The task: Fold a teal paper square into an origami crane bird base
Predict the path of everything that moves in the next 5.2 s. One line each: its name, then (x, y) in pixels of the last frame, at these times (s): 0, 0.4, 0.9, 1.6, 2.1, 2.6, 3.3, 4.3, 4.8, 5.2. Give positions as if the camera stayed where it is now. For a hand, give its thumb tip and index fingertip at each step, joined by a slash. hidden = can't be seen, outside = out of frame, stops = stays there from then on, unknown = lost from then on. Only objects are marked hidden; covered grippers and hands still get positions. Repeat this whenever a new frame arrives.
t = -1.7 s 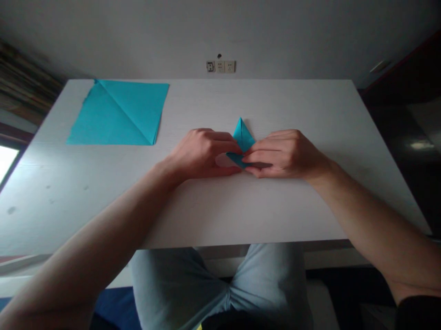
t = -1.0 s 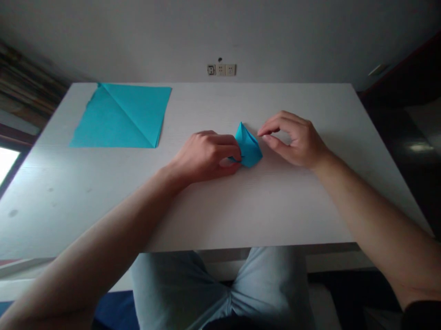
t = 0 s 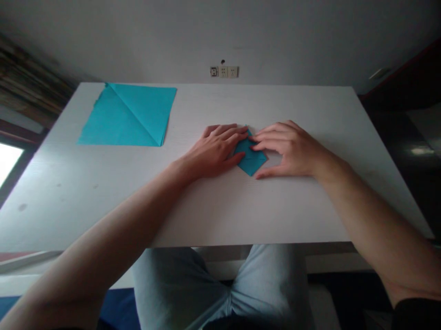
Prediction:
folded teal origami paper: (249, 154) (249, 152) (249, 151) (248, 146) stops
left hand: (242, 153)/(248, 137) (241, 153)/(248, 140) (241, 154)/(249, 141) (240, 157)/(239, 160) (236, 160)/(235, 159) (237, 159)/(235, 157) (237, 153)/(235, 157) (239, 152)/(245, 149) stops
right hand: (254, 176)/(248, 154) (252, 173)/(246, 169) (252, 168)/(245, 167) (257, 162)/(256, 161) (255, 162)/(261, 160) (255, 155)/(261, 156) (258, 142)/(256, 145) (245, 156)/(249, 148) (256, 159)/(257, 148) (254, 160)/(255, 149)

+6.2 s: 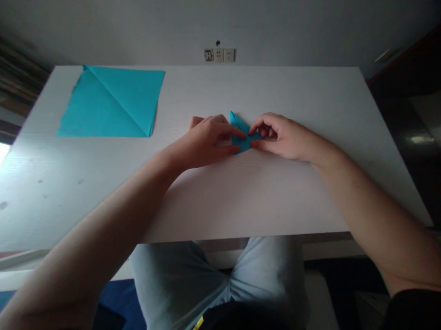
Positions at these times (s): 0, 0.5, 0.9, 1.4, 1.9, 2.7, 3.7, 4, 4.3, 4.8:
folded teal origami paper: (242, 135) (241, 136) (245, 144) (250, 150) (244, 141) (244, 140) (247, 137) (248, 138) (248, 143) (248, 143)
left hand: (236, 148)/(240, 141) (235, 138)/(240, 140) (243, 153)/(249, 133) (243, 168)/(253, 168) (241, 160)/(244, 136) (233, 154)/(237, 136) (237, 146)/(241, 142) (236, 138)/(238, 142) (236, 134)/(240, 135) (226, 143)/(244, 129)
right hand: (248, 148)/(250, 137) (246, 137)/(257, 146) (255, 155)/(252, 140) (258, 131)/(264, 124) (252, 140)/(248, 134) (253, 157)/(250, 151) (252, 140)/(255, 142) (252, 142)/(254, 139) (252, 142)/(251, 129) (253, 136)/(244, 130)

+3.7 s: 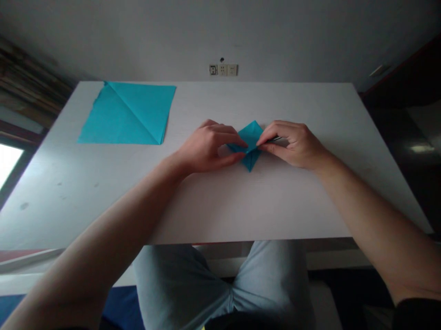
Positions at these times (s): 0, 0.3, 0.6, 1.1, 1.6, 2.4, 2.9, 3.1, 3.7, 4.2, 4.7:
folded teal origami paper: (250, 145) (251, 146) (251, 151) (251, 150) (252, 141) (255, 144) (258, 139) (256, 133) (255, 140) (255, 135) (255, 135)
left hand: (241, 153)/(244, 150) (240, 146)/(242, 149) (240, 143)/(244, 144) (231, 150)/(247, 137) (235, 136)/(239, 137) (230, 159)/(244, 139) (246, 150)/(247, 129) (242, 133)/(245, 123) (240, 149)/(255, 116) (233, 143)/(238, 135) (239, 141)/(243, 130)
right hand: (255, 148)/(257, 150) (255, 150)/(257, 147) (255, 150)/(254, 138) (256, 144)/(247, 138) (259, 132)/(255, 131) (261, 131)/(262, 116) (253, 148)/(246, 140) (252, 153)/(239, 149) (244, 166)/(235, 142) (251, 158)/(247, 158) (250, 148)/(249, 150)

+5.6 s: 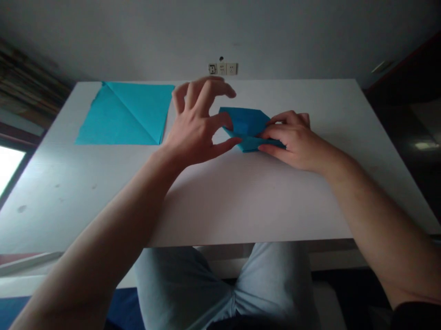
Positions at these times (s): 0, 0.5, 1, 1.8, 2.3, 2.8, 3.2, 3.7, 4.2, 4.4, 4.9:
folded teal origami paper: (251, 130) (254, 133) (256, 136) (252, 135) (253, 135) (253, 134) (253, 132) (255, 134) (265, 143) (264, 143) (260, 144)
left hand: (238, 146)/(228, 128) (248, 140)/(241, 135) (248, 140)/(255, 112) (239, 137)/(239, 137) (244, 145)/(246, 137) (237, 152)/(234, 152) (242, 152)/(230, 156) (243, 154)/(243, 150) (236, 156)/(245, 157) (236, 155)/(244, 157) (233, 155)/(250, 153)
right hand: (258, 146)/(253, 143) (252, 152)/(251, 146) (245, 160)/(247, 151) (249, 148)/(248, 148) (253, 147)/(250, 147) (252, 148)/(252, 149) (249, 147)/(249, 146) (250, 149)/(249, 149) (266, 175)/(259, 169) (268, 157)/(280, 158) (259, 163)/(257, 161)

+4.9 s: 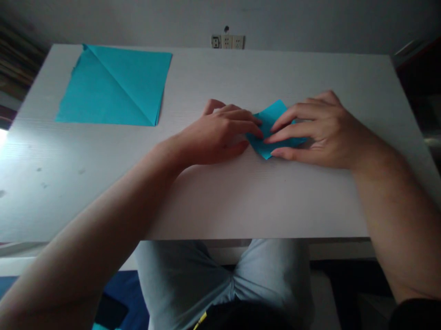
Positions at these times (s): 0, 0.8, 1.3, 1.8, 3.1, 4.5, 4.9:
folded teal origami paper: (274, 130) (264, 127) (264, 129) (265, 133) (262, 133) stops
left hand: (240, 142)/(259, 140) (248, 137)/(252, 144) (250, 144)/(256, 146) (239, 150)/(247, 143) (246, 145)/(246, 144) (246, 141)/(241, 147) (246, 141)/(242, 145)
right hand: (271, 152)/(267, 150) (275, 152)/(273, 156) (269, 151)/(266, 149) (279, 153)/(278, 156) (266, 143)/(270, 145) (262, 148)/(271, 147) (262, 148)/(272, 144)

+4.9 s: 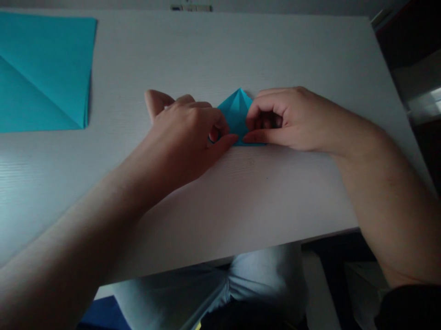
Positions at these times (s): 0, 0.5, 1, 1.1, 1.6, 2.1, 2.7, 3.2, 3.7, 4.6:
left hand: (222, 134)/(218, 139) (221, 134)/(216, 141) (223, 134)/(218, 141) (223, 133)/(215, 140) (224, 130)/(216, 141) (223, 134)/(219, 143) (225, 135)/(220, 141) (219, 136)/(214, 139) (234, 135)/(218, 135) (202, 112)/(204, 116)
right hand: (242, 141)/(252, 135) (246, 143)/(253, 137) (244, 144)/(253, 138) (245, 145)/(254, 138) (253, 144)/(249, 131) (251, 147)/(247, 127) (244, 145)/(245, 121) (242, 145)/(244, 117) (242, 150)/(241, 115) (236, 148)/(241, 118)

